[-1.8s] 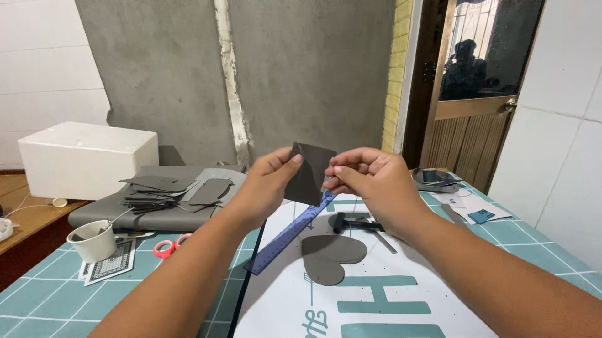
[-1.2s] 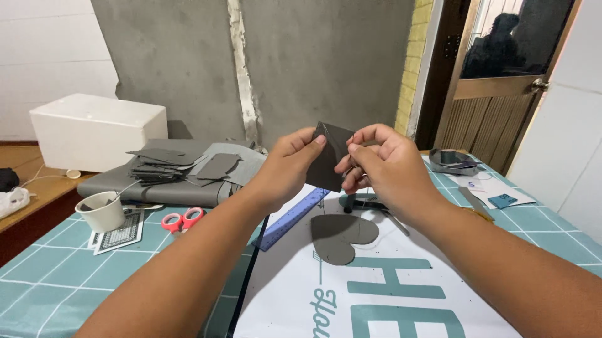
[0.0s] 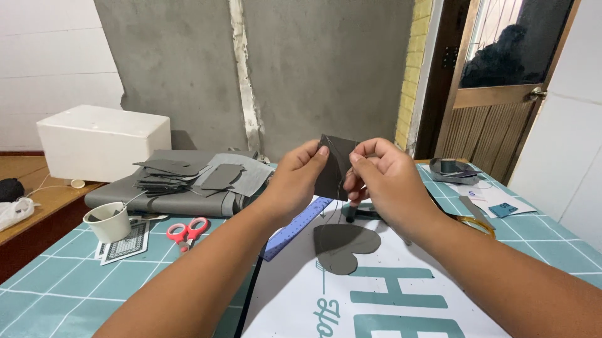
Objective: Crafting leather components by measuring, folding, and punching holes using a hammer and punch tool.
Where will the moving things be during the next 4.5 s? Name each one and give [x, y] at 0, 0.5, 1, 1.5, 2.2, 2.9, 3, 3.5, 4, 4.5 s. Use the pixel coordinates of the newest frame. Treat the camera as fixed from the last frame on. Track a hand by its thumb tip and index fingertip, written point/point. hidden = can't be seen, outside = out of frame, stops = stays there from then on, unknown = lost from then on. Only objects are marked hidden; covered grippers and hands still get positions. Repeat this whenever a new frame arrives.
grey rectangular leather piece: [336, 167] [337, 168] [336, 173] [337, 175] [229, 136] [226, 134] [221, 134] [261, 132] [338, 175] [343, 174]
sewing needle with thread: [351, 156] [342, 157] [340, 155] [345, 156] [367, 130] [388, 119] [396, 114] [368, 134] [354, 147] [358, 146]
left hand: [326, 151]/[346, 152] [332, 155]/[348, 160] [326, 156]/[342, 159] [336, 153]/[346, 168] [221, 132]/[229, 138] [197, 119]/[194, 137] [199, 116]/[196, 131] [235, 114]/[245, 120] [333, 147]/[350, 151] [334, 148]/[350, 159]
right hand: [353, 156]/[352, 159] [344, 163]/[341, 167] [344, 166]/[343, 167] [350, 166]/[346, 167] [368, 142]/[360, 144] [384, 128]/[376, 129] [393, 123]/[387, 125] [372, 137]/[369, 139] [359, 151]/[355, 152] [362, 152]/[357, 152]

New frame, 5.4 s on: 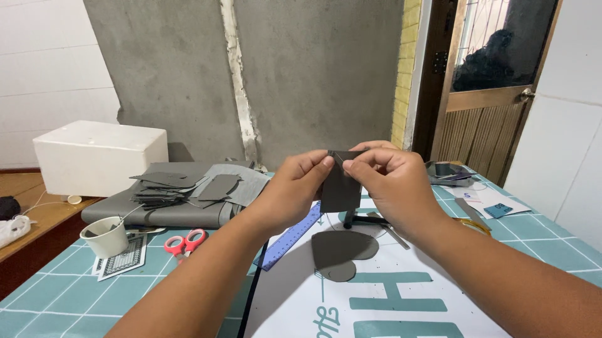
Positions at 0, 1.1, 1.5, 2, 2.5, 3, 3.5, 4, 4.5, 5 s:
grey rectangular leather piece: [341, 181] [346, 154] [333, 131] [335, 118] [335, 115] [341, 112] [343, 140] [360, 191] [362, 201] [363, 204]
sewing needle with thread: [340, 160] [341, 156] [343, 159] [344, 159] [342, 160] [340, 164] [345, 158] [339, 165] [344, 168] [356, 166]
left hand: [331, 160]/[346, 175] [328, 152]/[336, 144] [317, 156]/[335, 138] [322, 152]/[343, 135] [328, 152]/[346, 138] [329, 150]/[347, 137] [330, 160]/[341, 146] [335, 171]/[346, 174] [343, 179]/[355, 184] [330, 174]/[356, 181]
right hand: [348, 165]/[347, 174] [346, 159]/[346, 168] [341, 159]/[340, 170] [339, 162]/[337, 171] [343, 163]/[340, 175] [341, 171]/[337, 167] [346, 151]/[376, 150] [373, 143]/[368, 125] [348, 179]/[343, 167] [355, 166]/[356, 165]

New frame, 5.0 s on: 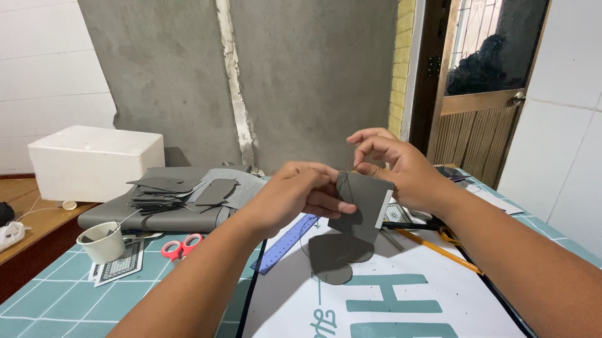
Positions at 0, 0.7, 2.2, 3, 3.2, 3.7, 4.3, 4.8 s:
grey rectangular leather piece: [361, 207] [343, 194] [319, 180] [321, 183] [321, 182] [323, 177] [314, 185] [302, 185]
sewing needle with thread: [354, 168] [404, 115] [498, 125] [511, 130] [511, 131] [491, 131] [474, 126] [515, 127]
left hand: [329, 177]/[354, 184] [326, 175]/[335, 177] [299, 157]/[310, 166] [302, 159]/[314, 167] [302, 158]/[313, 168] [304, 159]/[312, 164] [312, 175]/[317, 152] [290, 171]/[303, 167]
right hand: [353, 168]/[354, 167] [406, 119]/[407, 122] [502, 131]/[500, 126] [513, 145]/[511, 132] [522, 149]/[506, 132] [494, 134]/[491, 133] [480, 129]/[477, 125] [524, 132]/[519, 127]

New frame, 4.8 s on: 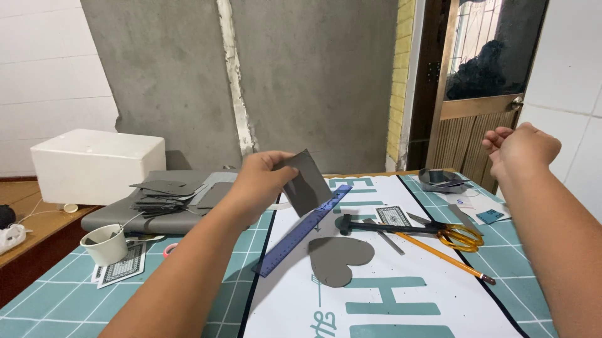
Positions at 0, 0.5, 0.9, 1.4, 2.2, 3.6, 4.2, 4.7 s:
grey rectangular leather piece: [306, 183] [299, 182] [295, 182] [309, 183] [316, 186] [327, 167] [328, 197] [323, 197]
sewing needle with thread: [515, 128] [524, 126] [520, 122] [344, 162] [335, 164] [339, 167] [347, 168] [390, 127]
left hand: [294, 170]/[306, 166] [292, 159]/[302, 164] [287, 157]/[293, 157] [298, 162]/[307, 156] [310, 164]/[316, 163] [315, 163]/[321, 162] [328, 174]/[333, 166] [326, 171]/[331, 167]
right hand: [524, 132]/[519, 128] [533, 134]/[528, 126] [530, 123]/[520, 119] [349, 162]/[346, 152] [337, 171]/[334, 176] [335, 166]/[338, 175] [343, 171]/[340, 165] [398, 128]/[388, 131]

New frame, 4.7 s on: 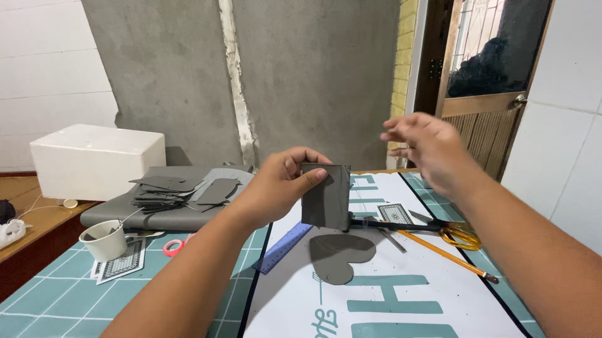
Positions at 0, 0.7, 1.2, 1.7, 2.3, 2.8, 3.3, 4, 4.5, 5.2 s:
grey rectangular leather piece: [325, 197] [321, 204] [318, 209] [319, 215] [321, 221] [309, 196] [298, 199] [295, 183] [305, 162] [257, 139]
sewing needle with thread: [393, 127] [476, 117] [510, 121] [517, 122] [520, 123] [449, 133] [467, 121] [519, 113] [399, 113] [332, 196]
left hand: [328, 171]/[333, 167] [321, 176]/[328, 178] [321, 180]/[327, 181] [325, 185]/[331, 188] [328, 192]/[333, 195] [302, 179]/[317, 170] [288, 183]/[289, 163] [294, 164]/[300, 164] [290, 149]/[286, 140] [228, 147]/[225, 147]
right hand: [402, 127]/[392, 131] [485, 120]/[479, 119] [509, 130]/[514, 123] [525, 127]/[523, 121] [526, 127]/[522, 125] [452, 134]/[447, 133] [469, 126]/[466, 124] [528, 126]/[521, 119] [406, 120]/[397, 118] [333, 199]/[334, 202]

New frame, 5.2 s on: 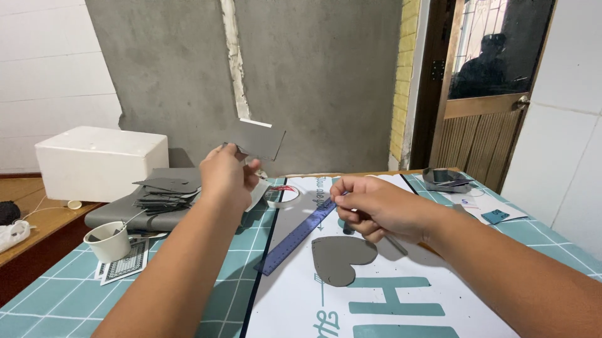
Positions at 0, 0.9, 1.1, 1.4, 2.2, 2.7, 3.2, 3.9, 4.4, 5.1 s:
grey rectangular leather piece: [260, 140] [264, 135] [270, 136] [325, 170] [347, 188] [348, 187] [349, 185] [344, 176] [341, 136] [349, 124]
sewing needle with thread: [335, 197] [341, 197] [341, 197] [343, 171] [337, 173] [340, 167] [341, 165] [339, 163] [343, 169] hidden
left hand: [230, 148]/[228, 148] [240, 146]/[248, 149] [250, 148]/[253, 149] [311, 165]/[317, 170] [324, 175]/[335, 182] [323, 173]/[336, 184] [325, 171]/[339, 178] [323, 169]/[326, 173] [314, 155]/[329, 143] [324, 157]/[339, 145]
right hand: [336, 200]/[337, 202] [346, 202]/[340, 202] [345, 203]/[341, 205] [340, 173]/[336, 177] [342, 177]/[346, 183] [346, 171]/[351, 182] [347, 171]/[350, 181] [345, 170]/[349, 182] [344, 167]/[346, 179] [349, 172]/[347, 173]

